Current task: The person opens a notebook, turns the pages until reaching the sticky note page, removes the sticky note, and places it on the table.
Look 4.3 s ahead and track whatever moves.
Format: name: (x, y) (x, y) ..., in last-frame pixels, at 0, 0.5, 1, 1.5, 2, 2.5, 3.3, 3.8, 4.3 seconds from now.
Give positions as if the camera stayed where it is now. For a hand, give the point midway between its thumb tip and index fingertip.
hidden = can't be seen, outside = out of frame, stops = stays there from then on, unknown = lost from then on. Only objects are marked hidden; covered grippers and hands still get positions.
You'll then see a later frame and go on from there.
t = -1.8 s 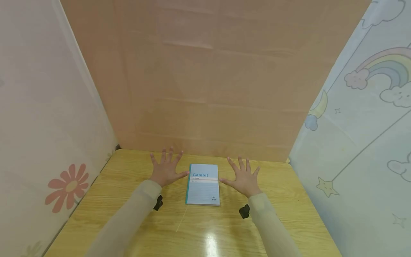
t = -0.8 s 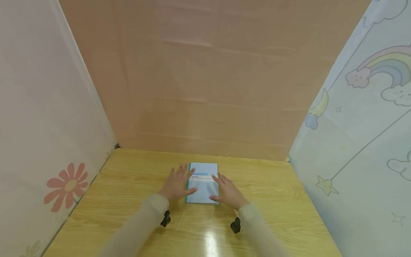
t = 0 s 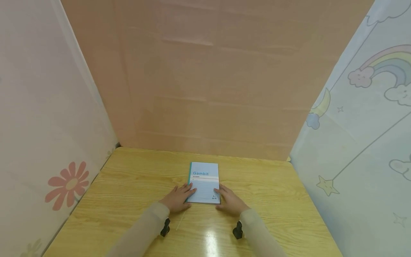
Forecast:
left hand: (196, 200) (196, 199) (196, 199) (196, 199) (205, 194) (220, 202) (223, 204) (223, 202) (221, 196)

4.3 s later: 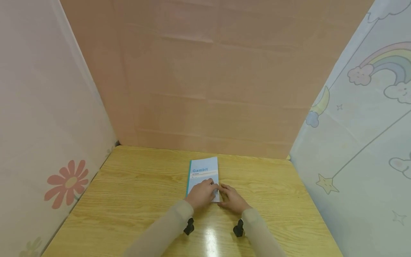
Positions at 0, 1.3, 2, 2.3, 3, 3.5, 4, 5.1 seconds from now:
light blue notebook: (203, 179) (196, 180) (188, 179) stops
left hand: (221, 195) (182, 182) (159, 189) (157, 193) (156, 197) (156, 197) (157, 183) (205, 180)

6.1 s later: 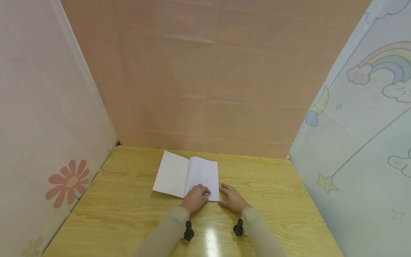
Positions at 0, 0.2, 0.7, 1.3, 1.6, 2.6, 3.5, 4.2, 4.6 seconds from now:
left hand: (212, 200) (211, 201) (211, 202) (210, 197) (209, 194) (193, 181) (168, 182) (160, 189) (158, 194)

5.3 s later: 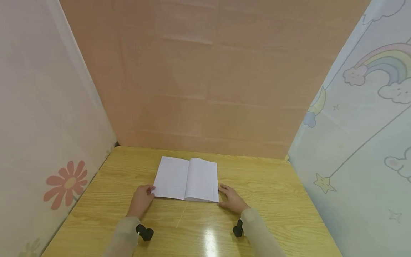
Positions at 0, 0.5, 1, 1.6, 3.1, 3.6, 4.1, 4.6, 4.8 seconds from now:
left hand: (155, 194) (165, 177) (193, 172) (212, 187) (213, 203) (214, 200) (212, 199) (209, 195) (207, 189)

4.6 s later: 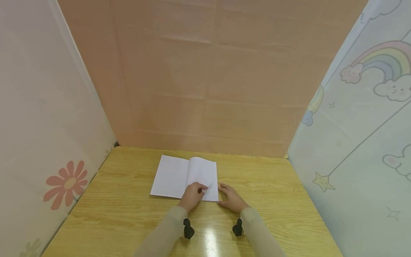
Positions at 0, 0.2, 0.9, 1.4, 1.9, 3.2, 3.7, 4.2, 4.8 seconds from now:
left hand: (208, 194) (206, 189) (195, 179) (181, 179) (170, 180) (156, 195) stops

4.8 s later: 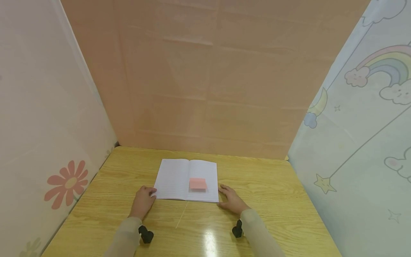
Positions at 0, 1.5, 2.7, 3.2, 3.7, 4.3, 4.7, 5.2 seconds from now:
pink sticky note: (198, 184) (198, 184) (198, 184) (198, 183) (199, 181) (200, 179) (201, 179) (205, 175)
right hand: (221, 198) (213, 188) (208, 191) (209, 190) (210, 190) (211, 187) (213, 185) (216, 183)

